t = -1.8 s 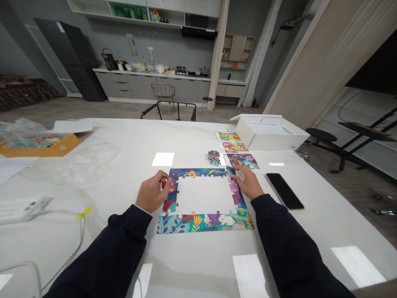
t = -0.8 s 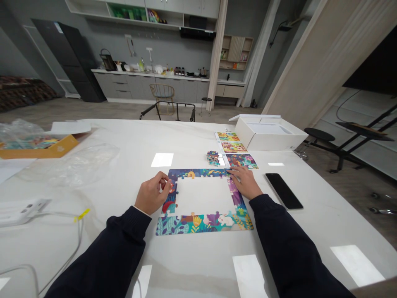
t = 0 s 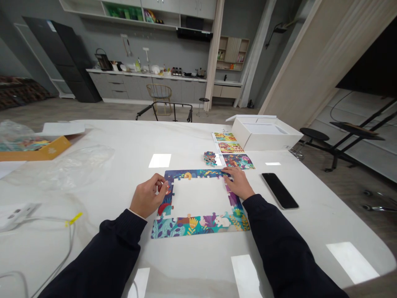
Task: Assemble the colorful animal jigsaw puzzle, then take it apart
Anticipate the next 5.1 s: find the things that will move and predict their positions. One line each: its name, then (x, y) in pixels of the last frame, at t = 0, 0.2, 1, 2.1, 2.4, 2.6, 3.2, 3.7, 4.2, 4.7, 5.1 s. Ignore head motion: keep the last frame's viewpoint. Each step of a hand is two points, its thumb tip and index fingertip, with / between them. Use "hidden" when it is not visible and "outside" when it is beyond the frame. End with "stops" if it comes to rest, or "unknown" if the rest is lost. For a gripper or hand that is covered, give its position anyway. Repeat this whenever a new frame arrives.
left hand: (166, 183)/(164, 184) (168, 184)/(166, 186) (173, 191)/(175, 181) (220, 177)/(223, 172) (222, 177)/(225, 175) (222, 178)/(225, 176) (222, 179)/(225, 177) (223, 178)/(226, 177) (224, 178)/(226, 178) (220, 180)/(227, 176) (175, 183)/(179, 178)
right hand: (226, 175)/(221, 171) (233, 173)/(226, 168) (225, 181)/(230, 173) (227, 181)/(232, 180) (228, 181)/(233, 180) (228, 181)/(233, 180) (227, 181)/(232, 181) (227, 181)/(232, 181) (227, 180)/(232, 182) (229, 179)/(235, 178) (233, 180)/(231, 178)

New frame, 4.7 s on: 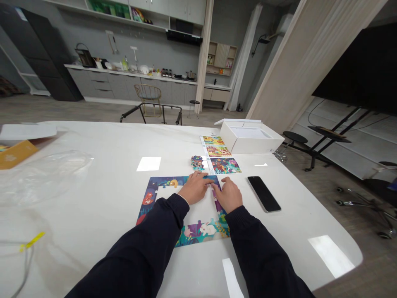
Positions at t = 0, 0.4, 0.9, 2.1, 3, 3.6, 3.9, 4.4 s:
colorful jigsaw puzzle border: (188, 206) (185, 209) (187, 208) (181, 211) stops
left hand: (206, 185)/(213, 181) (158, 191)/(163, 185) (145, 199)/(154, 190) (135, 228)/(140, 215) (139, 221)/(146, 209) (140, 230)/(146, 207) (141, 230)/(147, 207) (145, 232)/(154, 204)
right hand: (216, 184)/(222, 182) (220, 185)/(218, 182) (214, 186)/(213, 186) (144, 255)/(143, 237) (145, 248)/(143, 235) (146, 246)/(146, 236) (146, 247)/(143, 235) (150, 249)/(145, 240)

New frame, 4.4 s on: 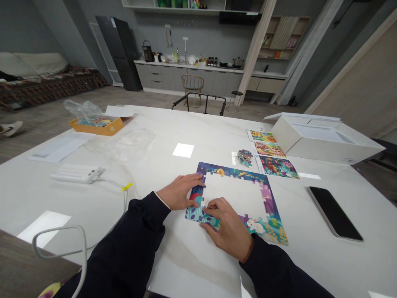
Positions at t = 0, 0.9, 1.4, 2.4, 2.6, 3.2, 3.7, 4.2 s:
blue and brown puzzle piece: (245, 155) (245, 155) (244, 154) (247, 152) (233, 183) (223, 197) (222, 201) (213, 187)
left hand: (197, 207)/(204, 186) (196, 212)/(204, 189) (203, 189)/(207, 182) (203, 185)/(208, 179) (206, 188)/(210, 180) (220, 201)/(224, 195) (217, 209)/(221, 208) (211, 193)/(213, 189)
right hand: (203, 223)/(200, 214) (204, 224)/(204, 212) (249, 159)/(249, 150) (250, 160)/(251, 151) (242, 187)/(242, 174) (231, 205)/(229, 192) (226, 216)/(225, 196) (225, 219)/(223, 190)

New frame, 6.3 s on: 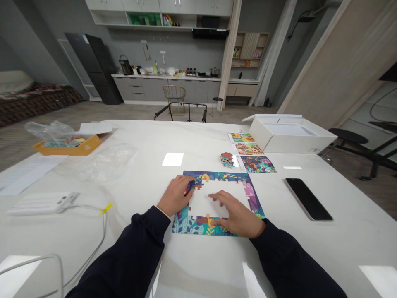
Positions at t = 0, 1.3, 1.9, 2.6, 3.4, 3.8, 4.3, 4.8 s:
brown puzzle piece with teal edge: (227, 156) (224, 156) (206, 194) (205, 192) (207, 198) (197, 197) (196, 193) (196, 193)
left hand: (192, 189)/(196, 180) (189, 185)/(193, 180) (201, 201)/(205, 190) (200, 199)/(202, 187) (201, 203)/(202, 196) (195, 203)/(198, 196) (194, 200)/(197, 196) (195, 200)/(197, 197)
right hand: (214, 223)/(206, 196) (224, 163)/(226, 151) (208, 199)/(210, 185) (212, 201)/(209, 183) (207, 196)/(213, 196) (211, 194)/(213, 192) (211, 195)/(212, 195) (210, 196)/(211, 197)

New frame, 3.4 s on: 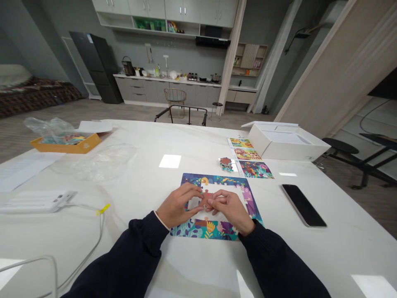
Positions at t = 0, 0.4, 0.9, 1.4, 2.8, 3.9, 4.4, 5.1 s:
brown puzzle piece with teal edge: (207, 201) (197, 200) (196, 196) stops
left hand: (201, 206)/(202, 199) (194, 206)/(198, 199) (194, 203)/(197, 199) (195, 203)/(197, 200) (192, 204)/(197, 190) (193, 202)/(197, 202) (192, 204)/(199, 202) (193, 203)/(198, 198)
right hand: (207, 199)/(212, 199) (210, 197)/(213, 196) (210, 199)/(212, 198) (210, 199)/(211, 200) (209, 201)/(209, 201) (209, 202)/(209, 201) (208, 202)/(209, 202) (215, 193)/(215, 189)

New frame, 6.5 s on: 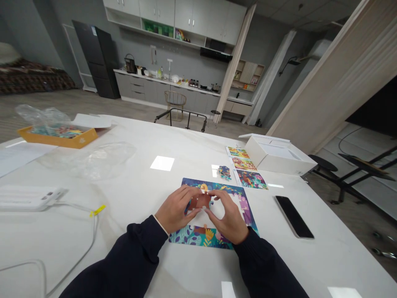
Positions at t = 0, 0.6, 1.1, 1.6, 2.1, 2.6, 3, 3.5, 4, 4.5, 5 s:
reddish-brown puzzle piece: (203, 200) (203, 200) (205, 200) (194, 223) (194, 230) (196, 215) (196, 212) (197, 212) (197, 214) (197, 214) hidden
dark blue patterned puzzle piece: (225, 171) (225, 171) (225, 171) (225, 171) (225, 171) (225, 171) (225, 171) (225, 171) (224, 169) (225, 170) (205, 203)
left hand: (202, 209)/(205, 194) (200, 207)/(203, 194) (199, 207)/(204, 194) (195, 203)/(201, 201) (188, 245)/(199, 225) (195, 228)/(199, 215) (199, 229)/(198, 209) (195, 217)/(197, 212) (194, 207)/(195, 208) (194, 208)/(195, 208) (198, 210)/(201, 193)
right hand: (209, 207)/(208, 193) (208, 210)/(207, 194) (206, 210)/(208, 196) (207, 205)/(207, 199) (208, 206)/(208, 205) (207, 205)/(207, 205) (207, 206)/(206, 205) (210, 204)/(208, 201) (225, 173)/(225, 166) (228, 176)/(228, 166) (207, 214)/(206, 193)

